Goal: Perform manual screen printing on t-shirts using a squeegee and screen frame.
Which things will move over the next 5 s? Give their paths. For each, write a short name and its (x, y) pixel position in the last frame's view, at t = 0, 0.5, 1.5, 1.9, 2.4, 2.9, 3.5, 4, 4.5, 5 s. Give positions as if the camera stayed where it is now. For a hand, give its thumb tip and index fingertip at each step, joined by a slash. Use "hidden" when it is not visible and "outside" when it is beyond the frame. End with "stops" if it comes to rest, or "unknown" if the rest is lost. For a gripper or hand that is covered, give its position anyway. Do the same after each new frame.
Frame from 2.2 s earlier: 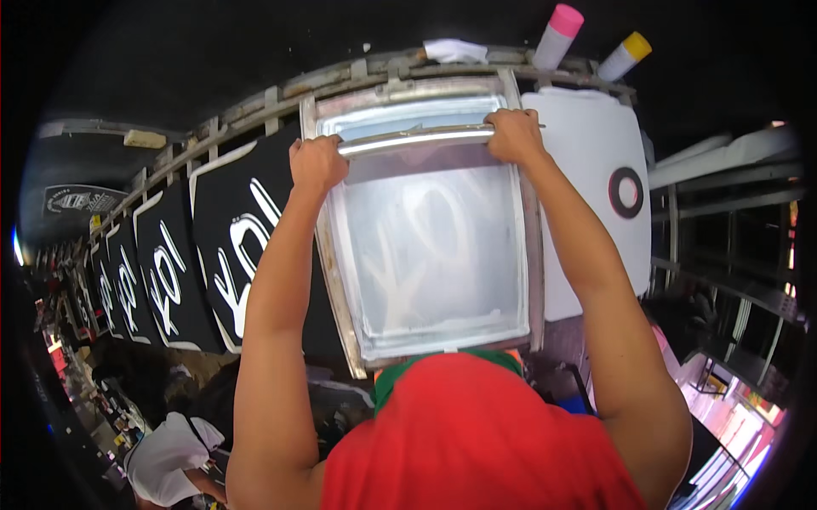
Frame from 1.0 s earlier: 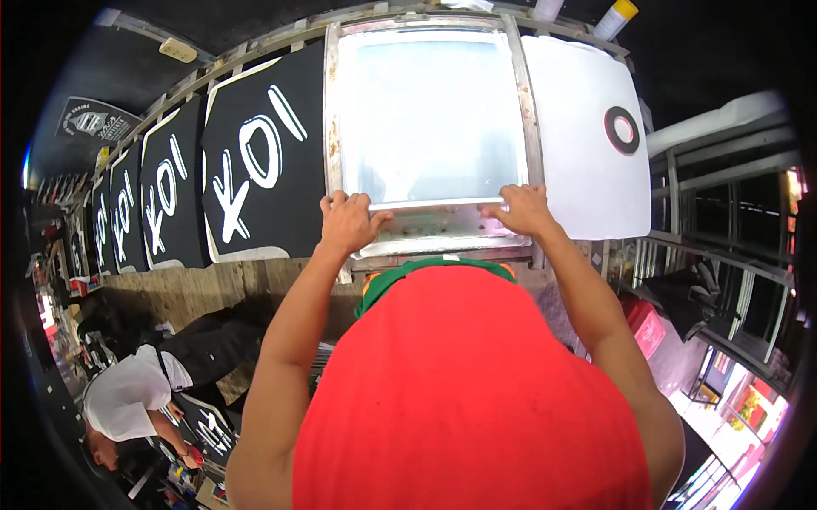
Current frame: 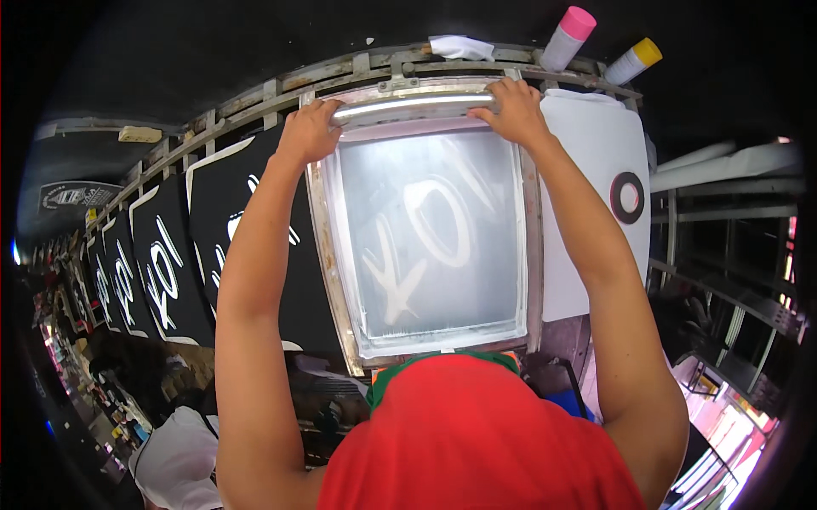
metal squeegee: (414, 110) (413, 113) (435, 294) (391, 266) (268, 329) (164, 354) (127, 319) (118, 336) (116, 381) (146, 435)
screen printing frame: (428, 223) (428, 223) (428, 223) (435, 245) (308, 255) (193, 294) (141, 287) (123, 310) (114, 354) (142, 421)
left hand: (336, 127)/(338, 100) (330, 131)/(335, 112) (367, 342)/(359, 327) (381, 316)/(362, 310) (308, 377)/(305, 365) (196, 382)/(207, 375) (145, 348)/(155, 347) (134, 359)/(144, 357) (130, 392)/(140, 392) (151, 432)/(159, 429)
right hand: (471, 111)/(490, 86) (492, 117)/(494, 99) (548, 311)/(573, 296) (556, 284)/(553, 278) (495, 232)/(486, 218) (264, 259)/(282, 244) (176, 269)/(194, 266) (136, 292)/(151, 286) (105, 318)/(115, 312) (114, 375)/(120, 370)

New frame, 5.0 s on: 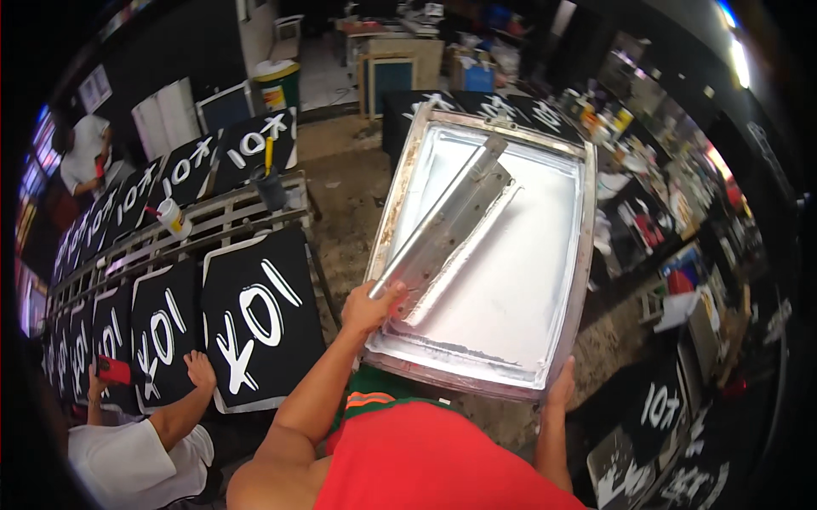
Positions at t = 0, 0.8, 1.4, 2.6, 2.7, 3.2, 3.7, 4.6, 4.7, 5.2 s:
metal squeegee: (447, 229) (413, 98) (391, 58) (459, 54) (473, 58) (502, 86) (551, 112) (558, 127) stops
screen printing frame: (483, 249) (440, 125) (414, 84) (460, 70) (472, 76) (493, 107) (536, 122) (541, 133) (542, 134) (548, 122)
left hand: (402, 283)/(388, 288) (392, 116)/(381, 131) (377, 68)/(369, 81) (437, 50)/(437, 53) (452, 53)/(453, 57) (494, 79)/(496, 87) (544, 101)/(544, 109) (554, 115)/(553, 122) (554, 116)/(554, 122) (573, 125)/(576, 127)
right hand: (574, 354)/(559, 354) (509, 168)/(504, 186) (462, 107)/(467, 124) (450, 84)/(441, 95) (452, 86)/(442, 97) (436, 92)/(426, 104) (492, 103)/(482, 111) (499, 109)/(494, 112) (499, 110)/(494, 113) (540, 124)/(544, 131)

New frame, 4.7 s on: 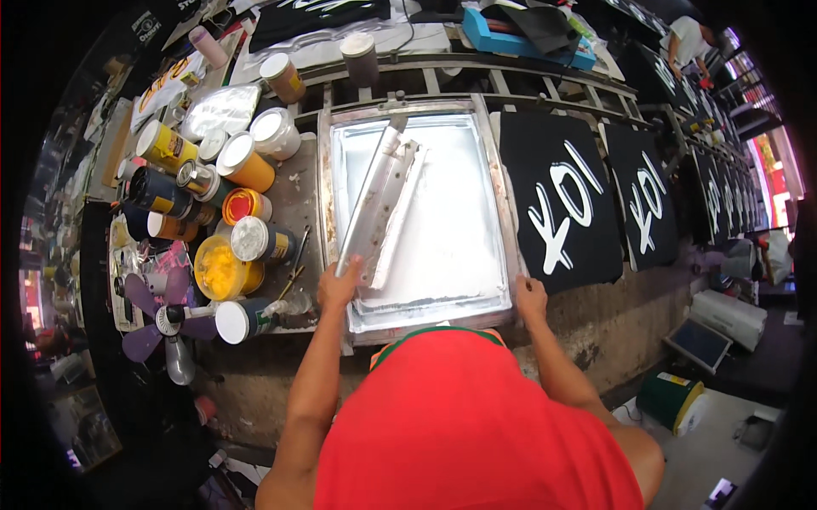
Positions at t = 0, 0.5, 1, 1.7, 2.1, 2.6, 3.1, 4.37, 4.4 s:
metal squeegee: (382, 204) (412, 170) (424, 220) (409, 150) (430, 318) (407, 139) (431, 317) (411, 147) (413, 150)
left hand: (359, 257)/(346, 266) (344, 186)/(352, 165) (358, 231)/(359, 216) (342, 154)/(347, 144) (358, 324)/(364, 311) (341, 148)/(346, 138) (363, 328)/(362, 313) (348, 154)/(351, 140) (351, 158)/(355, 145)
right hand: (519, 276)/(523, 278) (481, 172)/(471, 161) (497, 215)/(487, 201) (473, 143)/(468, 134) (502, 313)/(493, 296) (472, 138)/(465, 129) (494, 314)/(494, 293) (470, 141)/(468, 128) (475, 146)/(472, 133)

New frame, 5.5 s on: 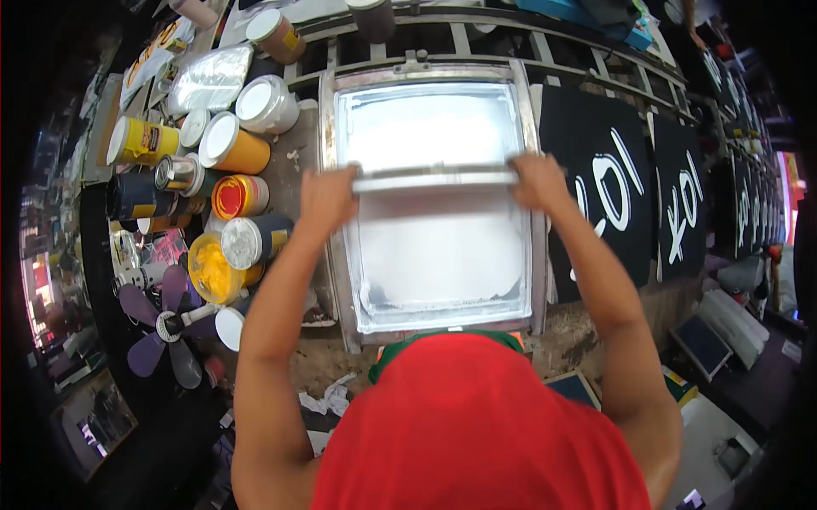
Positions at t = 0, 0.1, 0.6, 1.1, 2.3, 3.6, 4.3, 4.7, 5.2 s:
metal squeegee: (434, 180) (421, 106) (445, 305) (425, 101) (441, 289) (420, 92) (423, 94) (429, 154) (450, 319)
left hand: (348, 197)/(355, 173) (339, 120)/(346, 102) (369, 316)/(374, 298) (345, 109)/(352, 97) (394, 294)/(366, 280) (350, 103)/(346, 81) (350, 105)/(352, 83) (348, 163)/(356, 145) (374, 332)/(376, 312)
right hand: (517, 183)/(515, 168) (503, 107)/(497, 96) (518, 306)/(514, 285) (503, 102)/(498, 94) (487, 290)/(513, 267) (480, 95)/(491, 73) (491, 96)/(493, 76) (506, 159)/(502, 145) (521, 314)/(528, 294)

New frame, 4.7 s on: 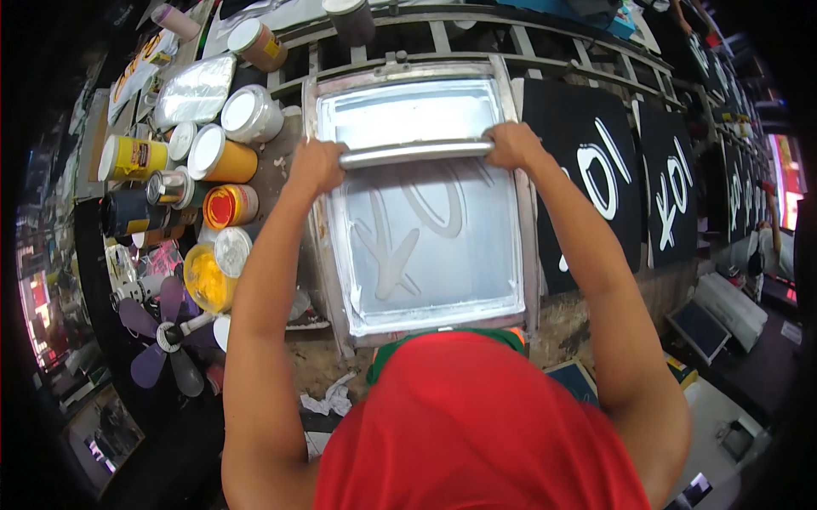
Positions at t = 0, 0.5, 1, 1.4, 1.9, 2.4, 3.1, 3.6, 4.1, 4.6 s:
metal squeegee: (416, 153) (443, 315) (396, 209) (581, 272) (593, 221) (572, 196) (608, 203) (601, 201) (602, 200) (598, 191)
screen printing frame: (421, 204) (421, 204) (432, 204) (602, 281) (606, 224) (592, 199) (613, 212) (608, 215) (605, 213) (597, 192)
left hand: (337, 165)/(344, 147) (369, 331)/(370, 311) (365, 278)/(345, 275) (526, 305)/(505, 286) (555, 266)/(527, 254) (558, 259)/(528, 260) (573, 247)/(550, 239) (565, 248)/(547, 242) (569, 248)/(552, 243) (583, 246)/(553, 245)
right hand: (493, 155)/(489, 141) (514, 308)/(519, 288) (550, 263)/(540, 278) (641, 389)/(623, 387) (665, 308)/(648, 311) (655, 247)/(640, 260) (680, 326)/(667, 323) (684, 348)/(668, 346) (686, 332)/(672, 336) (680, 264)/(668, 261)

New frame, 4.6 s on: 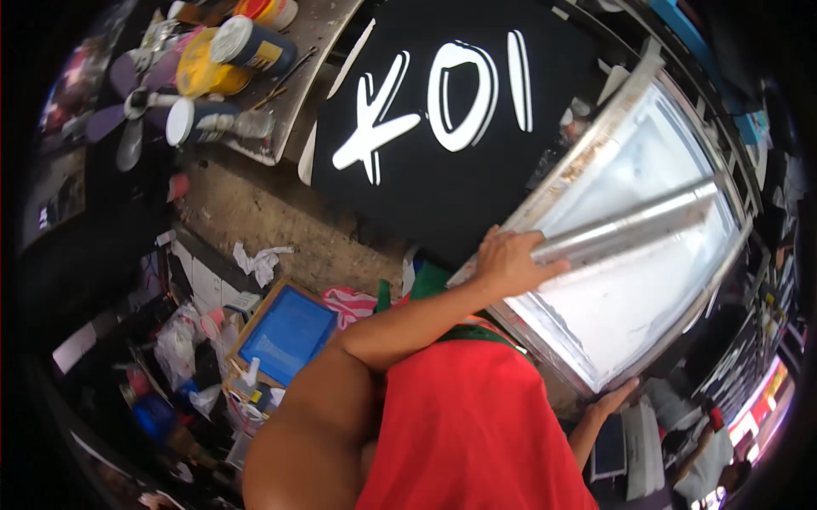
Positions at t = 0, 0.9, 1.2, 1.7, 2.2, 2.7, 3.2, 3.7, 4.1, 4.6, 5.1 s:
metal squeegee: (623, 227) (607, 206) (626, 221) (600, 210) (660, 175) (578, 285) (662, 151) (551, 322) (658, 160) (566, 305) (564, 309)
screen printing frame: (619, 236) (600, 220) (611, 223) (604, 216) (616, 223) stops
left hand: (566, 266)/(537, 243) (543, 251)/(511, 232) (563, 259)/(530, 234) (546, 246)/(518, 221) (617, 121)/(633, 116) (514, 247)/(528, 232) (612, 98)/(623, 89) (487, 291)/(506, 278) (605, 106)/(618, 96) (502, 268)/(519, 255) (526, 284)/(526, 256)
right hand: (637, 378)/(628, 366) (630, 333)/(606, 329) (637, 335)/(617, 330) (623, 327)/(623, 326) (688, 222)/(687, 210) (615, 325)/(622, 307) (696, 203)/(697, 187) (592, 352)/(599, 335) (693, 211)/(694, 195) (601, 339)/(611, 325) (596, 330)/(611, 319)

